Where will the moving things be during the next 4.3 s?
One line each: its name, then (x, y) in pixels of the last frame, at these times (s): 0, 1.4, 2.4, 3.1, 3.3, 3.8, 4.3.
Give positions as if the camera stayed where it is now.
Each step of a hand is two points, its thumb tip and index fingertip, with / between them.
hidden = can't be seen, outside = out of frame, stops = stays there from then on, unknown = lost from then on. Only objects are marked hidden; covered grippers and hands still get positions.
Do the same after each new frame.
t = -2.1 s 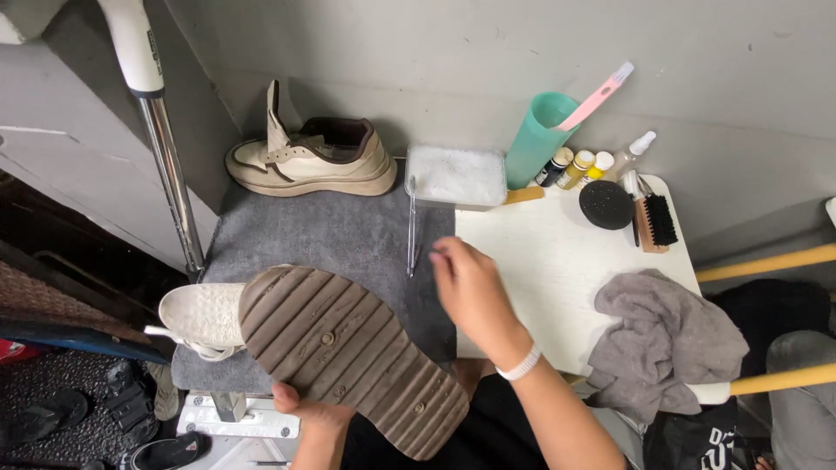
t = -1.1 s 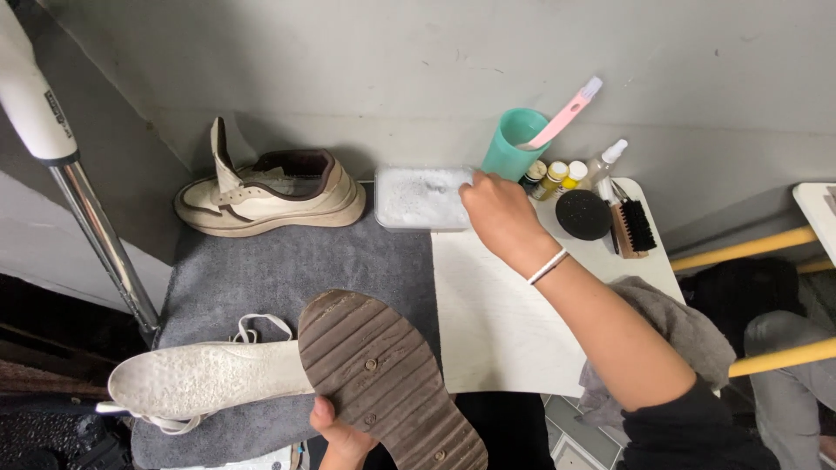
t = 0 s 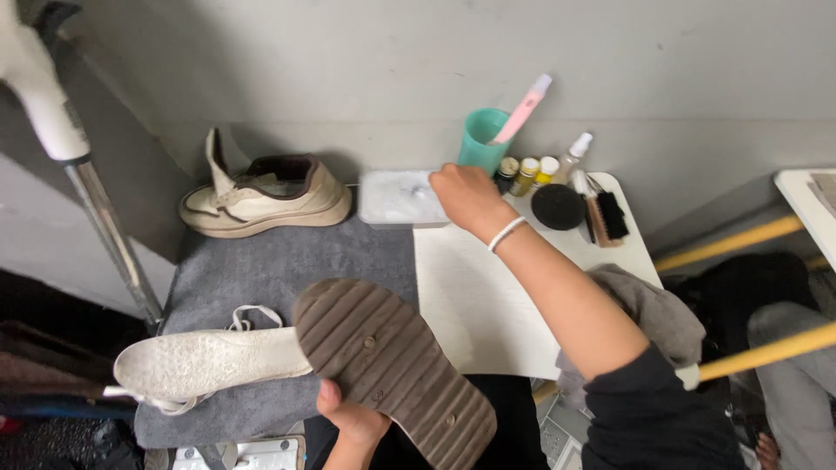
cream sneaker with brown ridged sole: (392, 369) (380, 254) (419, 261) (421, 272) (420, 268) (417, 275) (418, 275)
clear toothbrush: (431, 187) (450, 202) (470, 256) (462, 260) (463, 259) (450, 276) (458, 271)
left hand: (329, 396)/(364, 337) (341, 263)/(357, 232) (342, 239)/(396, 210) (342, 242)/(401, 214) (341, 241)/(403, 214) (342, 246)/(399, 216) (344, 252)/(409, 224)
right hand: (456, 186)/(448, 198) (463, 210)/(450, 204) (486, 270)/(473, 256) (478, 282)/(468, 269) (471, 286)/(468, 286) (467, 296)/(466, 297) (476, 287)/(474, 289)

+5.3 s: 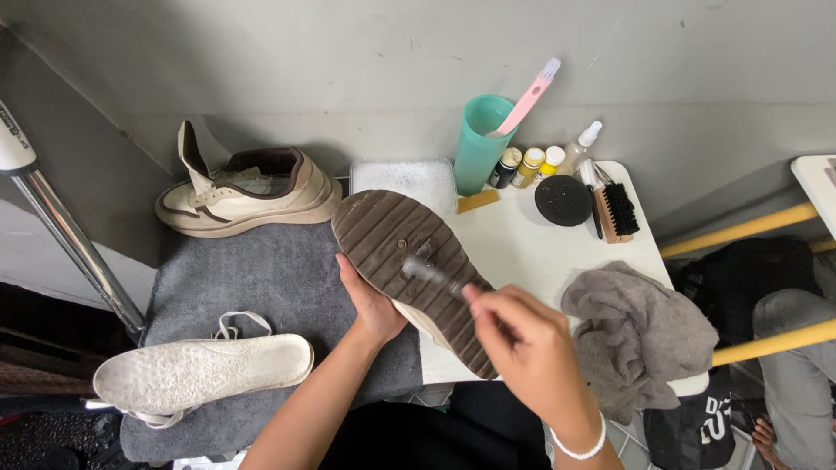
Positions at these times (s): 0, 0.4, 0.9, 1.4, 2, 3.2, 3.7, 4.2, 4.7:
clear toothbrush: (460, 289) (464, 286) (466, 286) (497, 279) (476, 273) (475, 268) (464, 269) (457, 279) (451, 294)
left hand: (339, 258)/(408, 226) (338, 257)/(410, 227) (340, 257)/(410, 226) (343, 256)/(414, 227) (342, 241)/(414, 216) (344, 245)/(426, 226) stops
right hand: (479, 306)/(472, 301) (478, 309)/(473, 308) (478, 309)/(476, 311) (512, 297)/(501, 287) (489, 293)/(480, 281) (479, 296)/(473, 291) (472, 298)/(466, 294) (471, 300)/(462, 290) (469, 308)/(460, 297)

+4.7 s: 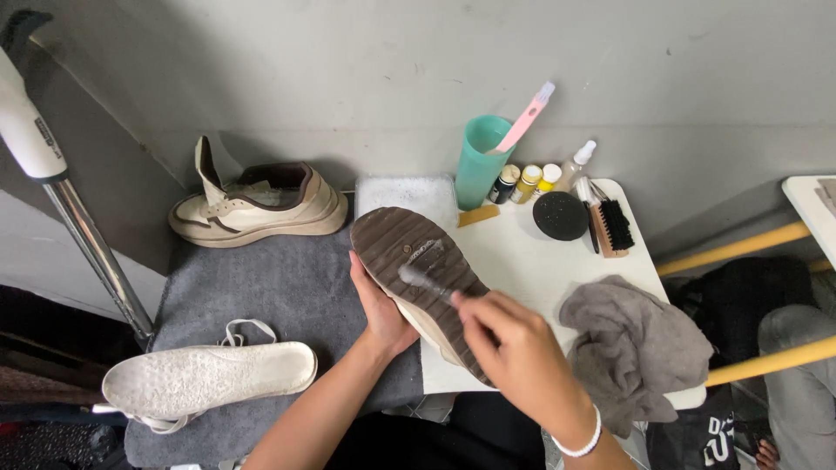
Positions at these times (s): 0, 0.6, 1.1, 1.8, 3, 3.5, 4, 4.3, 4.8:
clear toothbrush: (452, 298) (474, 269) (481, 272) (477, 276) (456, 263) (439, 276) (446, 260) (452, 248) (443, 266)
left hand: (351, 251)/(427, 233) (352, 247)/(426, 231) (352, 249)/(423, 229) (350, 249)/(419, 230) (354, 250)/(413, 222) (352, 248)/(415, 223) (353, 251)/(417, 223) (353, 251)/(417, 221) (357, 248)/(423, 227)
right hand: (469, 312)/(460, 300) (479, 297)/(476, 292) (481, 306)/(474, 300) (480, 304)/(477, 300) (461, 283)/(454, 287) (456, 284)/(445, 287) (456, 274)/(446, 276) (456, 274)/(444, 277) (458, 282)/(444, 274)

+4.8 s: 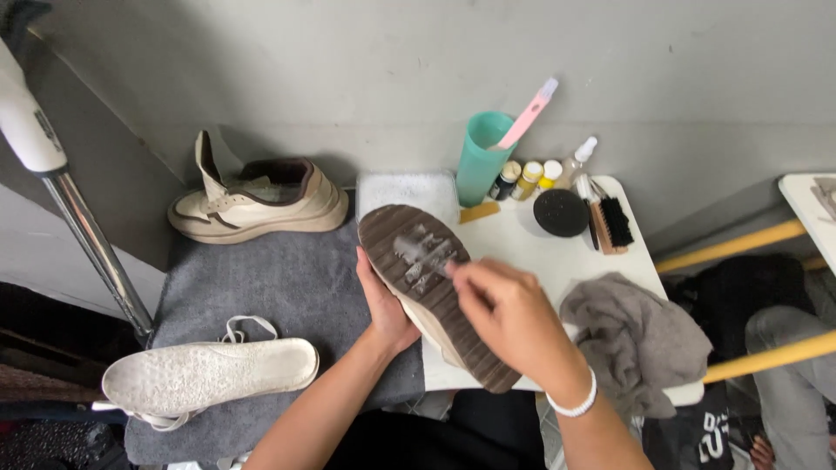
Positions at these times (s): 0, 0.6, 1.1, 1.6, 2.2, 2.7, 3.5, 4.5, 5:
cream sneaker with brown ridged sole: (434, 296) (432, 292) (431, 295) (426, 311) (422, 324) (423, 331) stops
clear toothbrush: (447, 266) (468, 269) (464, 295) (453, 332) (478, 324) (463, 344) (481, 318) (469, 321) (468, 303)
left hand: (359, 248)/(425, 227) (358, 251)/(428, 236) (356, 250)/(425, 228) (344, 281)/(402, 244) (340, 309)/(388, 262) (341, 310)/(392, 263) (342, 309)/(391, 262) (345, 308)/(399, 262) (341, 308)/(389, 262)
right hand: (461, 282)/(448, 275) (472, 300)/(470, 305) (480, 316)/(469, 306) (474, 344)/(470, 344) (486, 356)/(479, 354) (489, 355)/(484, 359) (490, 351)/(489, 353) (482, 339)/(476, 331) (478, 324)/(465, 327)

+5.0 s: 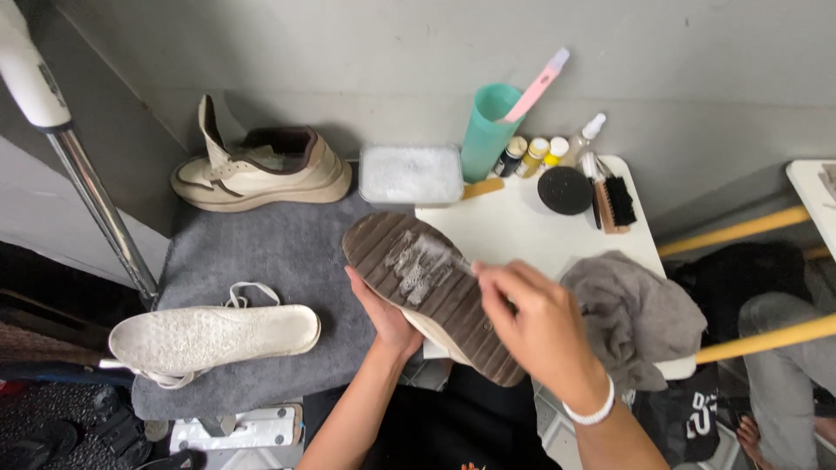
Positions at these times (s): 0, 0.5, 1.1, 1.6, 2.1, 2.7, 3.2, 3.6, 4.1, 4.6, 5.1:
clear toothbrush: (470, 268) (448, 267) (450, 256) (447, 271) (441, 277) (459, 275) (467, 273) (457, 303) (473, 298) (483, 289) (488, 287)
left hand: (345, 271)/(393, 231) (346, 271)/(395, 229) (347, 271)/(397, 230) (352, 272)/(410, 231) (350, 271)/(408, 233) (353, 269)/(413, 232) (352, 272)/(411, 233) (351, 273)/(411, 233) (352, 270)/(406, 234) stops
right hand: (479, 288)/(466, 291) (468, 284)/(455, 291) (462, 284)/(450, 288) (459, 289)/(451, 284) (458, 294)/(445, 281) (470, 295)/(461, 286) (478, 296)/(472, 290) (476, 311)/(474, 318) (485, 314)/(481, 311) (494, 315)/(485, 308) (494, 315)/(488, 307)

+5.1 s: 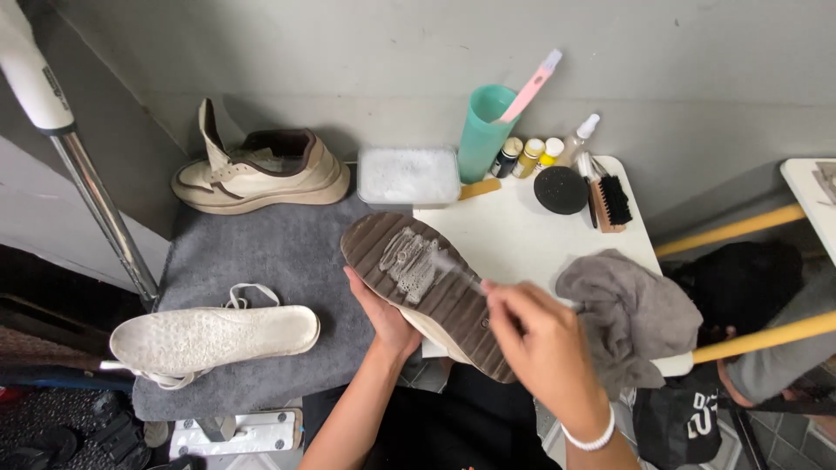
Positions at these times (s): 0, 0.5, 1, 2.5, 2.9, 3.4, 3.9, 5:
cream sneaker with brown ridged sole: (427, 296) (428, 294) (428, 296) (433, 296) (433, 302) (434, 300) (433, 302) (457, 302)
clear toothbrush: (482, 283) (477, 276) (455, 271) (442, 237) (430, 269) (442, 266) (458, 261) (551, 296)
left hand: (346, 270)/(400, 229) (346, 271)/(403, 232) (347, 271)/(406, 231) (351, 269)/(409, 230) (350, 270)/(408, 230) (351, 270)/(412, 232) (351, 272)/(409, 234) (378, 241)/(425, 223)
right hand: (489, 310)/(483, 303) (480, 308)/(476, 307) (464, 294)/(459, 292) (447, 264)/(444, 265) (445, 276)/(453, 289) (456, 281)/(449, 277) (466, 287)/(459, 286) (552, 318)/(559, 300)

